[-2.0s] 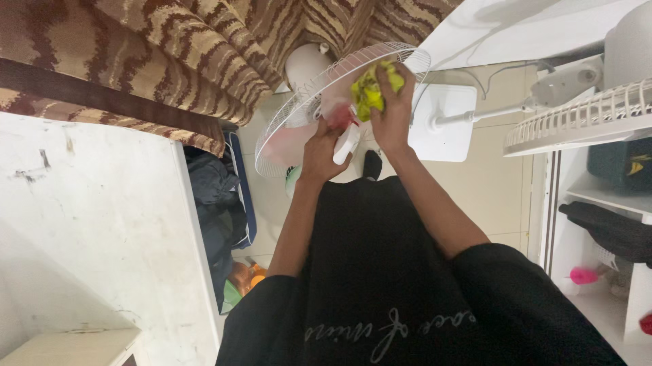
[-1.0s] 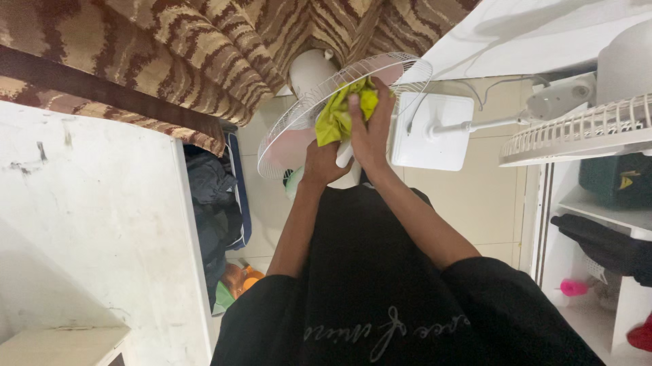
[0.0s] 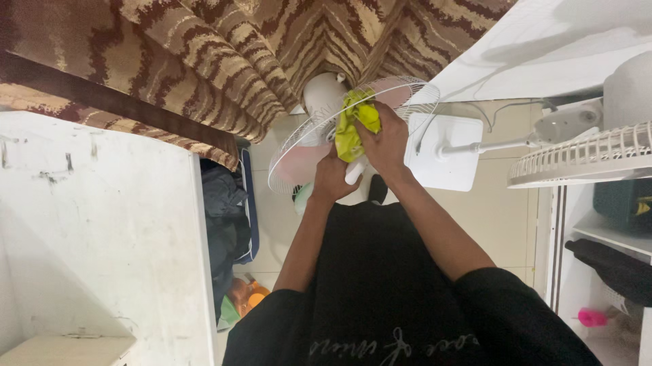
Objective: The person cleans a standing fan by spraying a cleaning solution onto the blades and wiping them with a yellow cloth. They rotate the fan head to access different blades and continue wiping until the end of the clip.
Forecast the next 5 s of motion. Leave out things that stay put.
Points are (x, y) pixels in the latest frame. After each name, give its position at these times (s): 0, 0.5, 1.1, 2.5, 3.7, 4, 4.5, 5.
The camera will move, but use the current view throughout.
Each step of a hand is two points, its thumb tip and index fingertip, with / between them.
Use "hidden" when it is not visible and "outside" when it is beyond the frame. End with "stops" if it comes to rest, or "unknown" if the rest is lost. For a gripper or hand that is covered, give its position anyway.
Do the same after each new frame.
yellow cloth: (354, 123) (341, 137) (345, 156) (362, 129) (341, 135) (376, 115) (376, 117) (396, 113)
right hand: (357, 120)/(364, 104) (347, 142)/(351, 116) (347, 151)/(349, 137) (362, 115)/(377, 106) (341, 123)/(351, 109) (384, 94)/(383, 95) (384, 96)/(379, 97) (404, 105)/(393, 99)

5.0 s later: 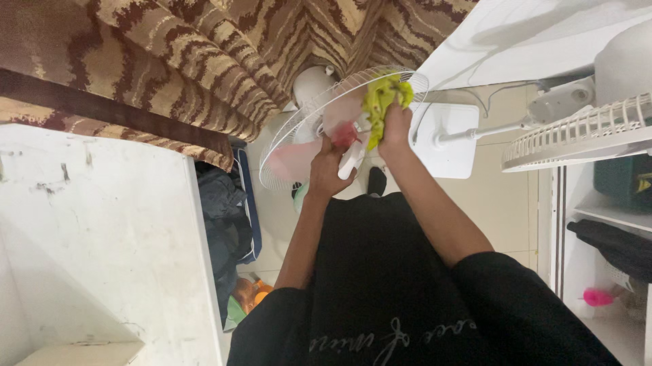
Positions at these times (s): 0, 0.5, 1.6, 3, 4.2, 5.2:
yellow cloth: (384, 104) (366, 111) (375, 115) (358, 129) (375, 109) (372, 105)
right hand: (391, 95)/(380, 89) (372, 94)/(369, 90) (381, 105)/(375, 101) (362, 141)/(363, 117) (381, 95)/(396, 87) (378, 96)/(391, 82)

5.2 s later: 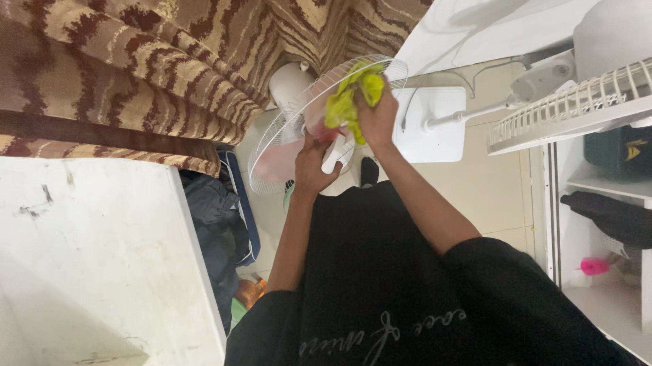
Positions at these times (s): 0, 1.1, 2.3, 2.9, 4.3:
yellow cloth: (352, 99) (325, 114) (313, 142) (316, 143) (319, 112)
green spray bottle with white nozzle: (312, 175) (309, 178) (302, 184) (304, 178) (308, 176)
right hand: (358, 89)/(369, 74) (331, 99)/(328, 97) (306, 126)/(313, 108) (310, 131)/(333, 117) (321, 92)/(326, 94)

